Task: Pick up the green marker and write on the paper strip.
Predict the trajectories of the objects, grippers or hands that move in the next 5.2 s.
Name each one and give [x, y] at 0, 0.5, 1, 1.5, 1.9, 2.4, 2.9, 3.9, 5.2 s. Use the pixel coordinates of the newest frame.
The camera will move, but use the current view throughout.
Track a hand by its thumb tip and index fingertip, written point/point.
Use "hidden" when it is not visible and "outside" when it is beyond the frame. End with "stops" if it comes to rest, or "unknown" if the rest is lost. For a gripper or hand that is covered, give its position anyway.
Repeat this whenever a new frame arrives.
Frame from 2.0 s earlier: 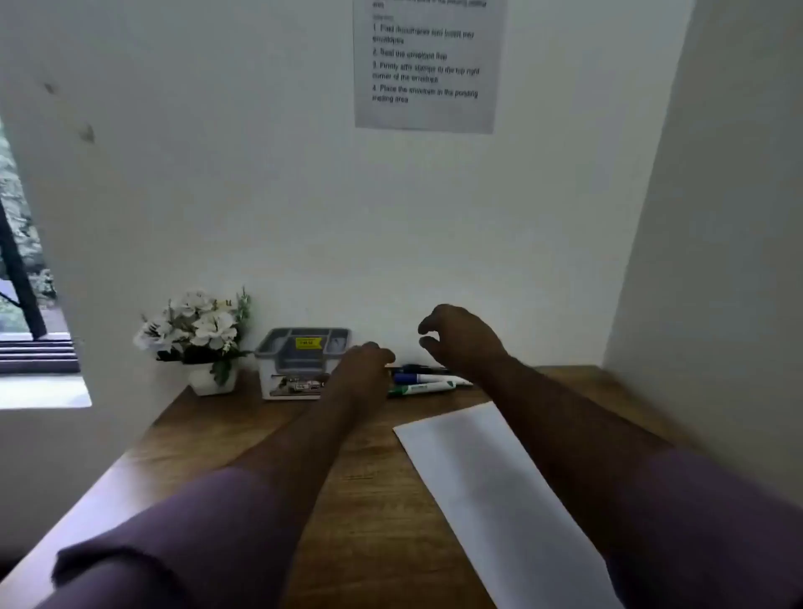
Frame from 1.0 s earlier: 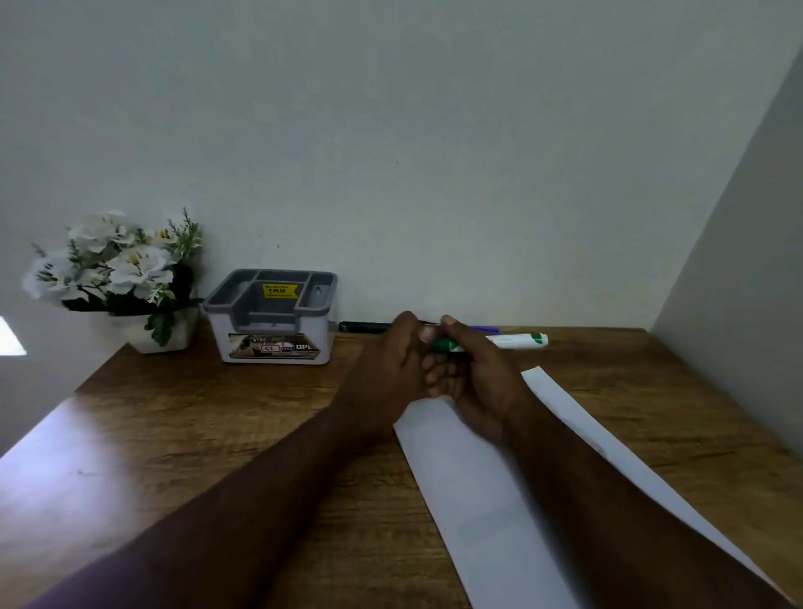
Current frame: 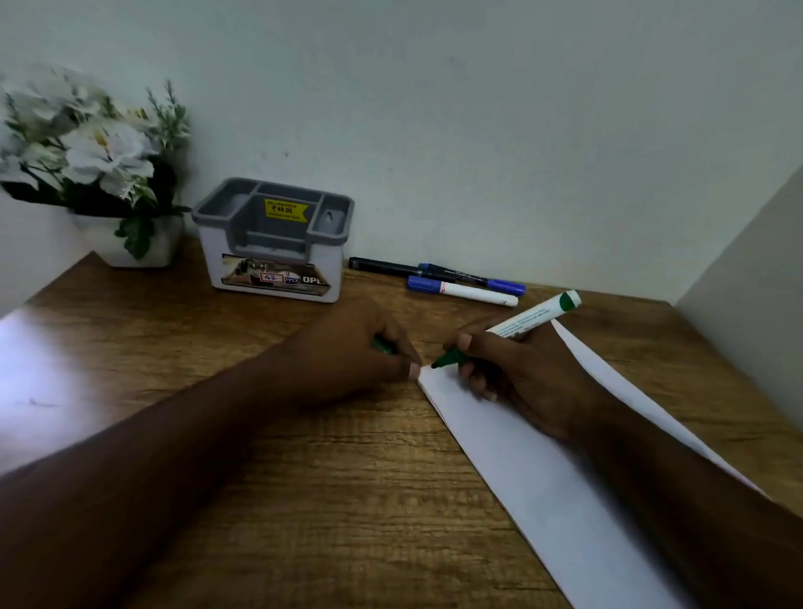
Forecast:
green marker with white barrel: [509, 329] [500, 335] [492, 344] [494, 340] [501, 336] [502, 332] [502, 331] [494, 347] [543, 315]
left hand: [423, 368]/[427, 362] [429, 367]/[428, 350] [428, 369]/[426, 349] [429, 370]/[425, 348] [428, 371]/[426, 349] [428, 371]/[425, 347] [429, 371]/[428, 348] [427, 369]/[429, 348] [428, 286]/[432, 300]
right hand: [454, 334]/[445, 345] [441, 341]/[439, 356] [435, 354]/[432, 366] [439, 350]/[440, 364] [446, 342]/[449, 361] [450, 340]/[453, 360] [456, 336]/[458, 357] [437, 360]/[435, 370] [486, 310]/[499, 305]

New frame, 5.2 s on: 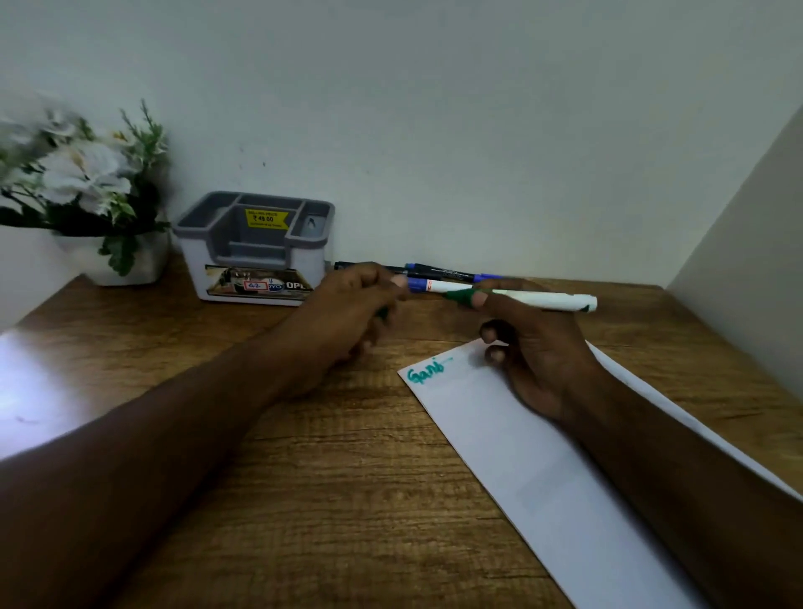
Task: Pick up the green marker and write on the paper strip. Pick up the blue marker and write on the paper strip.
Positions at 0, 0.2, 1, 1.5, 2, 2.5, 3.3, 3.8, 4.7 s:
green marker with white barrel: [524, 300] [518, 301] [480, 312] [477, 312] [242, 194] [179, 199] [188, 214] stops
blue marker with white barrel: [442, 286] [442, 286] [442, 286] [442, 286] [442, 286] [442, 286] [442, 286] [436, 295] [472, 256]
left hand: [408, 279]/[413, 294] [419, 299]/[420, 285] [426, 316]/[437, 306] [425, 315]/[422, 300] [213, 210]/[189, 191] [135, 185]/[117, 153] [310, 265]/[319, 223] [388, 298]/[394, 258] [390, 289]/[398, 295]
right hand: [467, 299]/[479, 293] [464, 302]/[477, 296] [481, 283]/[458, 304] [438, 319]/[421, 312] [418, 330]/[411, 327] [358, 318]/[355, 319] [378, 296]/[372, 284] [432, 304]/[435, 282] [465, 237]/[474, 182]

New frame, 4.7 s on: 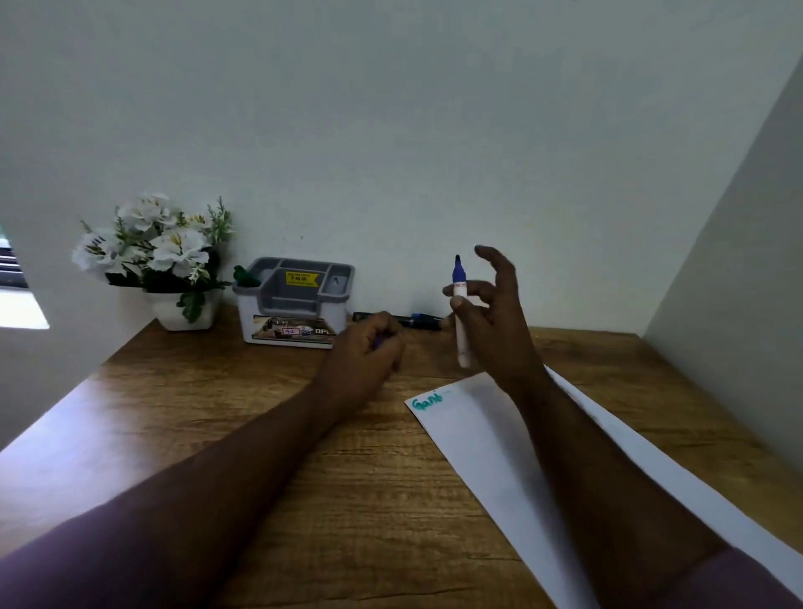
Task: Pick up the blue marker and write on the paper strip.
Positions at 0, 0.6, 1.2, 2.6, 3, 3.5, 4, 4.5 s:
blue marker with white barrel: [460, 311] [506, 325] [488, 344] [489, 345] [489, 344] [492, 342] [497, 340] [484, 350]
left hand: [399, 336]/[405, 341] [434, 393]/[441, 381] stops
right hand: [457, 296]/[463, 256] [477, 331]/[470, 345] [457, 357]/[459, 372] [459, 360]/[464, 373] [461, 360]/[465, 370] [467, 358]/[470, 366] [473, 355]/[473, 361] [455, 367]/[456, 375]

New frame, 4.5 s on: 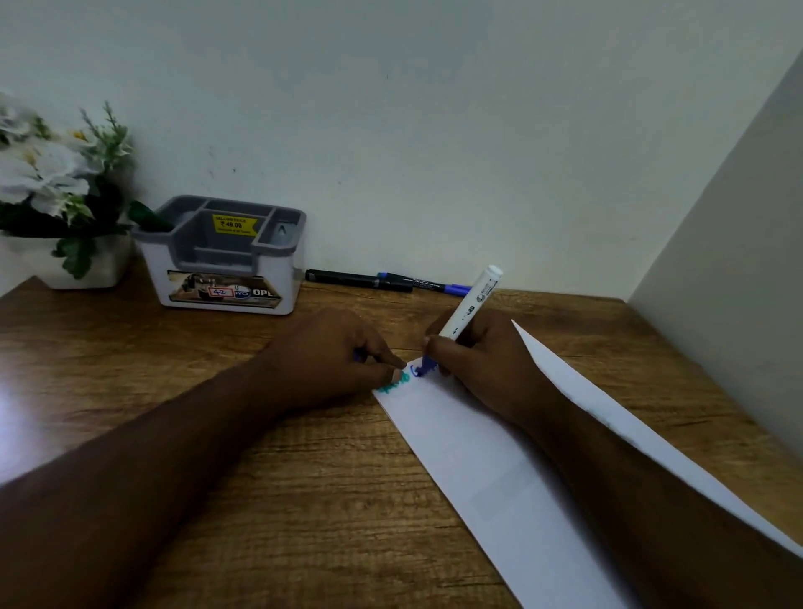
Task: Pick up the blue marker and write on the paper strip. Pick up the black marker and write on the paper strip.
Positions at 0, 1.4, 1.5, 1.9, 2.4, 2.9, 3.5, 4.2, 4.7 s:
blue marker with white barrel: [462, 318] [466, 303] [451, 313] [422, 327] [388, 282] [151, 218] [249, 227] stops
black marker: [359, 281] [359, 281] [359, 281] [359, 281] [359, 281] [359, 281] [359, 281] [391, 232] [463, 308]
left hand: [400, 370]/[408, 356] [359, 262]/[396, 280] [361, 265]/[394, 295] [379, 273]/[393, 310] [337, 260]/[341, 268] [109, 179]/[68, 158] [198, 246]/[172, 125] [331, 267]/[332, 243] [416, 326]/[423, 311]
right hand: [426, 338]/[427, 348] [432, 304]/[432, 291] [419, 319]/[414, 300] [400, 333]/[389, 305] [409, 330]/[417, 280] [252, 253]/[251, 216] [346, 254]/[343, 232] [371, 245]/[380, 241] [430, 303]/[408, 317]

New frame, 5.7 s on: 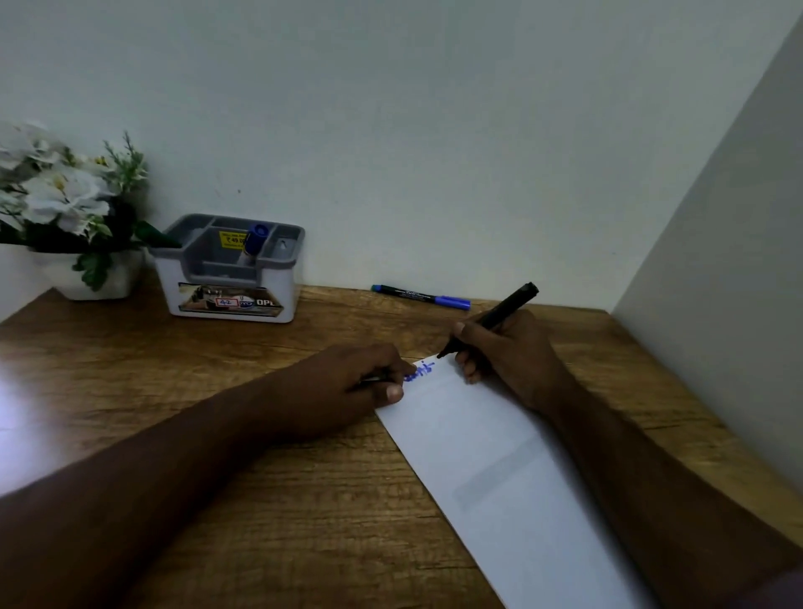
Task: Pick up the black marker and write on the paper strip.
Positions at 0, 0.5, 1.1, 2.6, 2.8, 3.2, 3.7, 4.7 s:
black marker: [489, 319] [488, 326] [494, 321] [498, 318] [498, 320] [506, 316] [500, 318] [435, 324]
left hand: [408, 386]/[408, 391] [407, 391]/[414, 391] [403, 385]/[409, 387] [411, 390]/[410, 393] [406, 391]/[413, 390] [408, 389]/[411, 393] [408, 387]/[409, 389] [382, 351]/[380, 332]
right hand: [457, 324]/[451, 342] [451, 332]/[451, 349] [459, 328]/[458, 344] [468, 328]/[465, 341] [465, 330]/[464, 346] [477, 325]/[475, 341] [467, 325]/[464, 338] [422, 340]/[417, 314]

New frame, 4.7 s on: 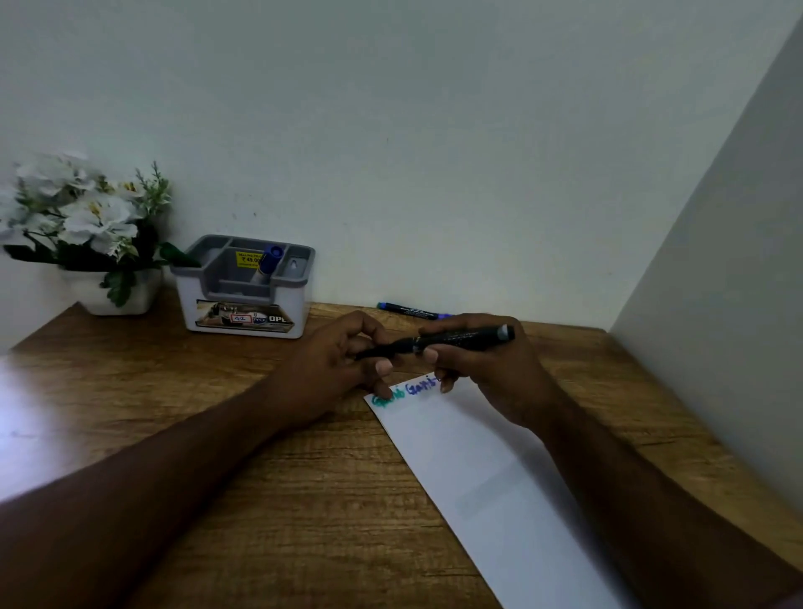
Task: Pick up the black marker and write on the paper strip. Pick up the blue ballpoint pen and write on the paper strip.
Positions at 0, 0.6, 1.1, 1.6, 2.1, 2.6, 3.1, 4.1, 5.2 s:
black marker: [439, 340] [424, 351] [426, 357] [336, 206] [291, 265] stops
thin blue and black pen: [418, 313] [418, 313] [418, 313] [418, 313] [418, 313] [397, 308] [415, 309] [503, 328] [501, 334]
left hand: [388, 365]/[386, 347] [394, 373]/[380, 361] [397, 383]/[392, 339] [319, 312]/[323, 302] [312, 310]/[318, 300] [342, 319]/[348, 315] [375, 333]/[381, 334] [415, 381]/[414, 384] [418, 382]/[407, 391]
right hand: [426, 355]/[421, 331] [404, 359]/[402, 345] [405, 359]/[393, 347] [335, 220]/[322, 201] [324, 238]/[302, 232] [417, 322]/[414, 309] [392, 311]/[392, 317] [477, 330]/[473, 344] [469, 342]/[471, 355]

